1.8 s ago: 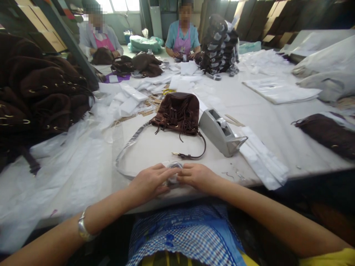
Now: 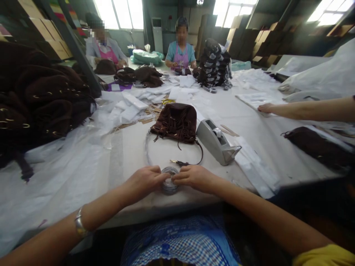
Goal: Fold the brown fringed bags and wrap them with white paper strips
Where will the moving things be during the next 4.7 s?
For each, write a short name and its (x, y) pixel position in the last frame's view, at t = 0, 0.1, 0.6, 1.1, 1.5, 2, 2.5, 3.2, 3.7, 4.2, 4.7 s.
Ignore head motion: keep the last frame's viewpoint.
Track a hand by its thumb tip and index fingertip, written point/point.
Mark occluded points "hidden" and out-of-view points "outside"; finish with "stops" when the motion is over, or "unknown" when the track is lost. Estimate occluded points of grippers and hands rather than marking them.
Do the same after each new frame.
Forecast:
brown fringed bag with straps: (176, 123) (176, 123) (175, 124) (171, 126) (169, 128) (168, 129) (165, 131) (163, 127) (162, 127) stops
brown cardboard strip: hidden hidden hidden hidden hidden hidden hidden hidden hidden (125, 129) (159, 143)
left hand: (161, 184)/(169, 177) (163, 185)/(167, 176) (157, 180)/(160, 172) (152, 177)/(152, 171) (143, 182)/(146, 175) (128, 184)/(128, 182) (128, 180)/(139, 178) (138, 179)/(146, 172) unknown
right hand: (178, 184)/(173, 184) (176, 185)/(170, 180) (169, 175)/(162, 172) (161, 173)/(155, 169) (156, 177)/(152, 175) (153, 180)/(151, 179) (146, 190)/(140, 189) (131, 141)/(125, 140) (128, 127)/(128, 124) (133, 131)/(132, 131) (165, 146)/(165, 145)

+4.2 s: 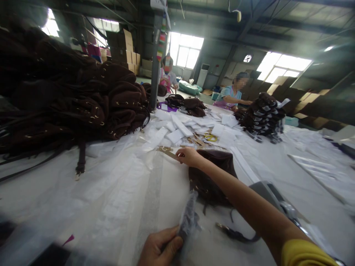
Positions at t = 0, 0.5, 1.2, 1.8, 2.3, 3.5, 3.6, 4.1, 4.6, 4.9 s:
brown fringed bag with straps: (225, 178) (224, 177) (236, 186) (235, 184) (238, 187) (231, 187) (230, 186) (231, 188) (232, 189) (234, 191)
brown cardboard strip: (171, 154) (209, 191) (216, 249) (198, 241) hidden hidden hidden hidden hidden hidden
right hand: (179, 159)/(176, 159) (217, 199)/(215, 195) (230, 254)/(229, 263) (201, 241)/(195, 240) (203, 252)/(191, 243) (195, 253)/(190, 245) (192, 252)/(190, 244) (191, 245)/(192, 240) (186, 236)/(188, 237) (194, 234)/(189, 232)

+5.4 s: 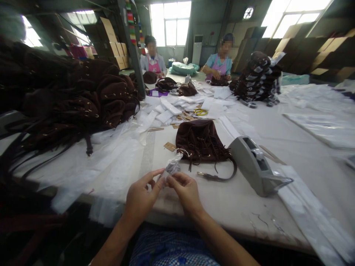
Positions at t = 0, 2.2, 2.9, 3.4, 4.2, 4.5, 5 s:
right hand: (167, 177)/(167, 178) (263, 192)/(258, 193) (175, 176)/(176, 181) (178, 178)/(175, 181) (181, 179)/(179, 181) (187, 181)/(187, 182) (176, 181)/(178, 183)

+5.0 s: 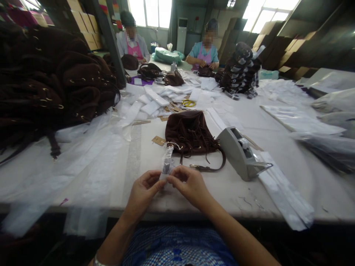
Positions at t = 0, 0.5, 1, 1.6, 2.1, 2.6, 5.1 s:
left hand: (165, 181)/(162, 174) (165, 181)/(162, 174) (164, 180)/(161, 173) (164, 180)/(161, 172) (165, 177)/(158, 166) unknown
right hand: (168, 178)/(171, 179) (167, 177)/(173, 179) (171, 177)/(168, 176) (171, 175)/(169, 176) (168, 177)/(163, 169) (204, 174)/(201, 168) unknown

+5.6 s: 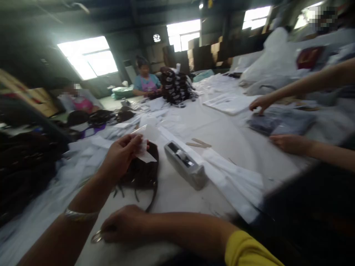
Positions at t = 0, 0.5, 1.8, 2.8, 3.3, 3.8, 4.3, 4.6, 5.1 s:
brown fringed bag with straps: (139, 168) (119, 175) (126, 168) stops
small white paper wrapper: (144, 145) (67, 229) (79, 217) (85, 221) stops
left hand: (141, 138)/(142, 138) (69, 225)/(69, 215) (88, 217)/(87, 217) (93, 215)/(92, 215) (94, 215)/(98, 215) (91, 215)/(95, 214) (94, 215)/(99, 213) (92, 215)/(97, 216) (96, 214)/(102, 211)
right hand: (103, 240)/(103, 233) (83, 245)/(87, 248) (100, 215)/(101, 222) (102, 215)/(102, 220) (103, 212)/(105, 217) (103, 212)/(105, 217) (101, 214)/(104, 219) (102, 213)/(104, 218) (103, 217)/(102, 221)

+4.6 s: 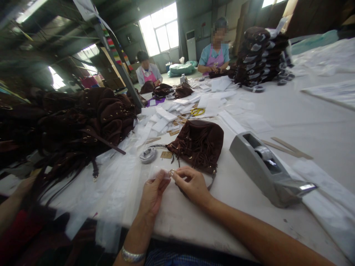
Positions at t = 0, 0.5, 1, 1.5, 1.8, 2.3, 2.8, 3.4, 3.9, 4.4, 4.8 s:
brown fringed bag with straps: (199, 146) (198, 145) (198, 145) (198, 146) (198, 146) (198, 147) (198, 147) (198, 147) (197, 149) (153, 164) (188, 152)
small white paper wrapper: (160, 174) (160, 173) (161, 174) (156, 179) (155, 180) (152, 180) (152, 182) (154, 182) (156, 187) (147, 194) (154, 187)
left hand: (164, 171)/(165, 173) (167, 172)/(169, 172) (170, 176)/(170, 174) (162, 178)/(163, 176) (158, 180)/(158, 175) (150, 176)/(148, 176) (153, 176)/(150, 176) (156, 177)/(155, 177) (158, 185)/(162, 182) (149, 191)/(156, 184) (152, 186)/(156, 182)
right hand: (174, 174)/(173, 178) (173, 177)/(171, 181) (172, 178)/(172, 183) (171, 189)/(166, 187) (170, 192)/(166, 187) (173, 189)/(168, 181) (172, 192)/(166, 184) (172, 193)/(166, 187) (170, 195)/(168, 188) unknown

